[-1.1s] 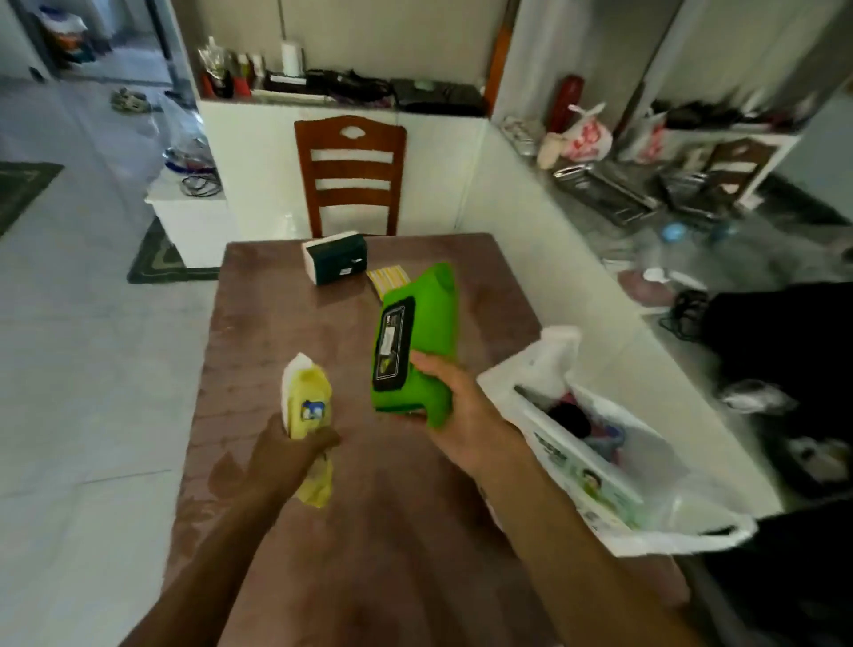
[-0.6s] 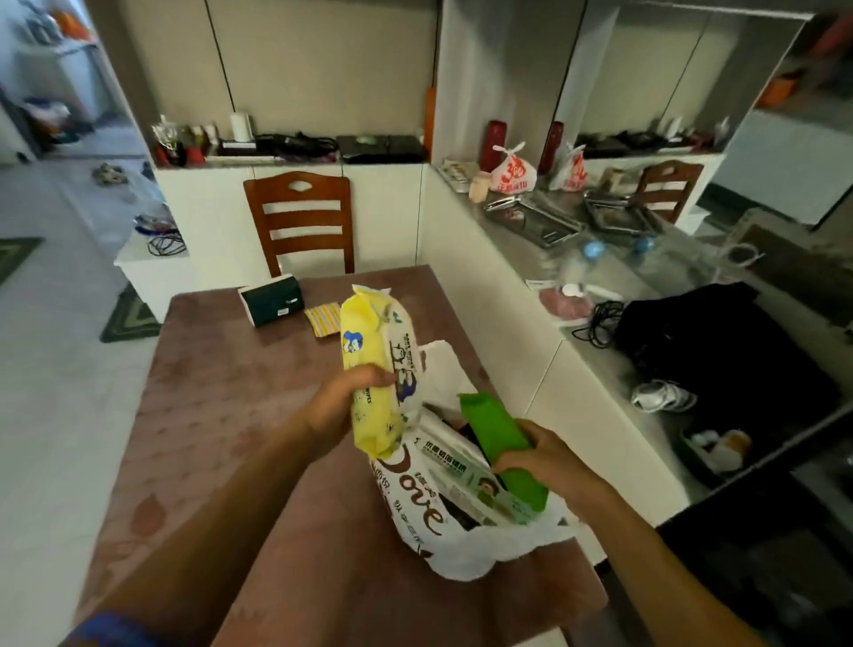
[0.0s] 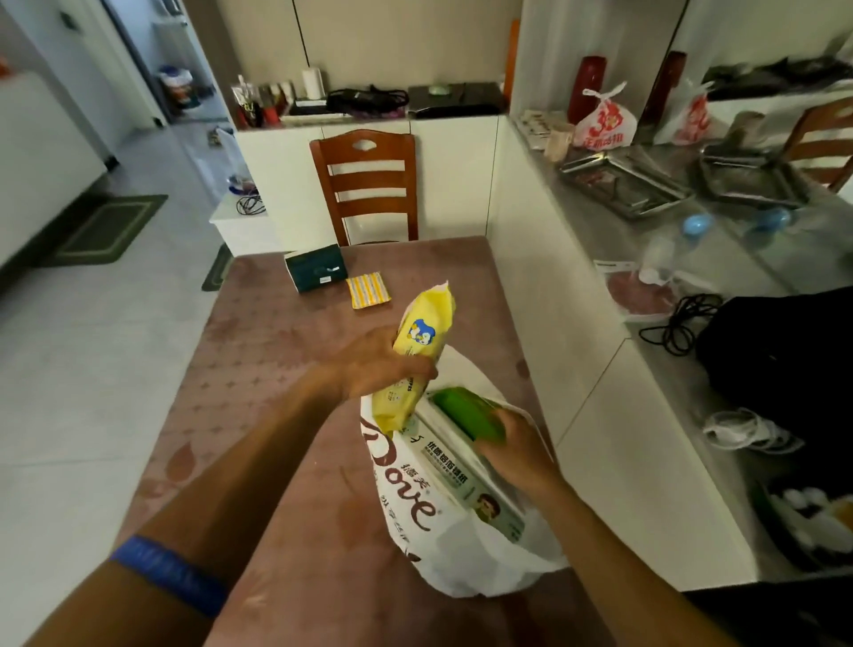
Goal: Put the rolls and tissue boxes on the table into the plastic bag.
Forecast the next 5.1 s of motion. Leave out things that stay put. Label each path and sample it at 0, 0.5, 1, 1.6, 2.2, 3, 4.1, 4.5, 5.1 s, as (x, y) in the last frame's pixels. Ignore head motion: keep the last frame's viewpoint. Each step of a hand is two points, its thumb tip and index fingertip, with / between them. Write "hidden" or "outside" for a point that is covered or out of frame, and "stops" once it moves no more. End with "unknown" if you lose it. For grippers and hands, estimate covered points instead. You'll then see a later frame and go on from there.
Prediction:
bright green wipes pack: (469, 415) (457, 412) (444, 408) stops
yellow and white wipes pack: (413, 356) (461, 411) (488, 441) (461, 519) hidden hidden hidden (471, 537) (471, 537)
dark green tissue pack: (316, 268) (316, 268) (316, 268) (316, 268) (316, 268) (316, 268) (294, 349) (333, 379) (466, 441)
yellow striped packet: (368, 289) (368, 289) (368, 289) (368, 289) (368, 289) (368, 289) (356, 306) (510, 423) (487, 468)
white Dove plastic bag: (460, 494) (460, 494) (461, 483) (463, 477) (462, 470) stops
left hand: (440, 375)/(435, 361) (447, 397)/(437, 346) (413, 514)/(432, 491) (414, 515)/(422, 511) (250, 332)/(249, 305) (299, 276)/(284, 249) (278, 355)/(279, 351) (325, 404)/(329, 396) (468, 444)/(459, 448)
right hand: (477, 438)/(478, 417) (447, 412)/(458, 385) (486, 439)/(476, 405) (442, 478)/(441, 459) (284, 319)/(282, 312) (337, 308)/(364, 281) (339, 308)/(325, 286) (514, 427)/(495, 416) (546, 489)/(540, 470)

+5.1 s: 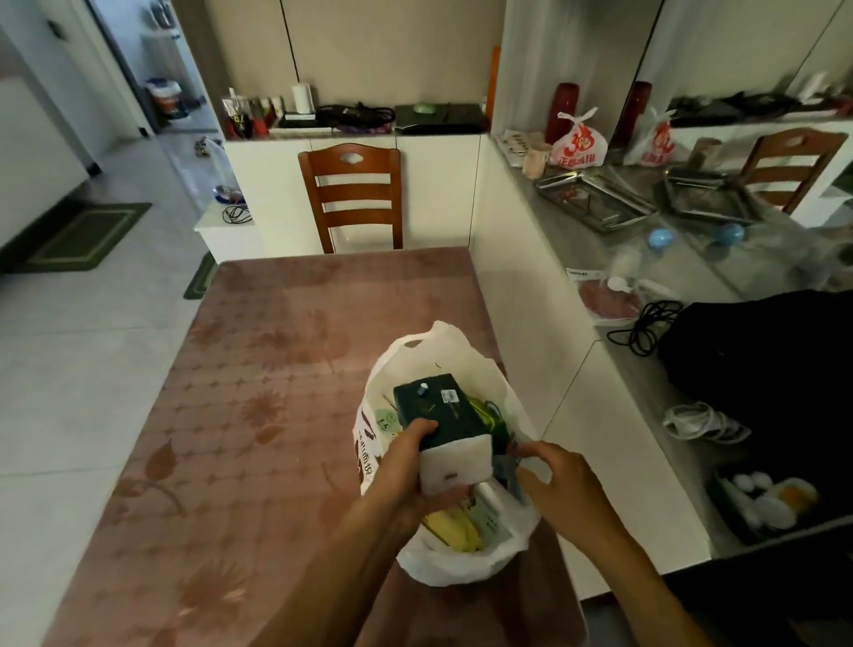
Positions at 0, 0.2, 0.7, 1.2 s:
dark green tissue pack: (444, 430) (428, 416) (415, 418) (415, 418)
white Dove plastic bag: (444, 460) (444, 460) (447, 464) (411, 438)
left hand: (443, 426)/(436, 432) (438, 426)/(409, 416) (417, 344)/(415, 340) (336, 310)/(340, 317)
right hand: (515, 469)/(511, 452) (503, 490)/(500, 470) (507, 527)/(521, 481) (455, 389)/(458, 367)

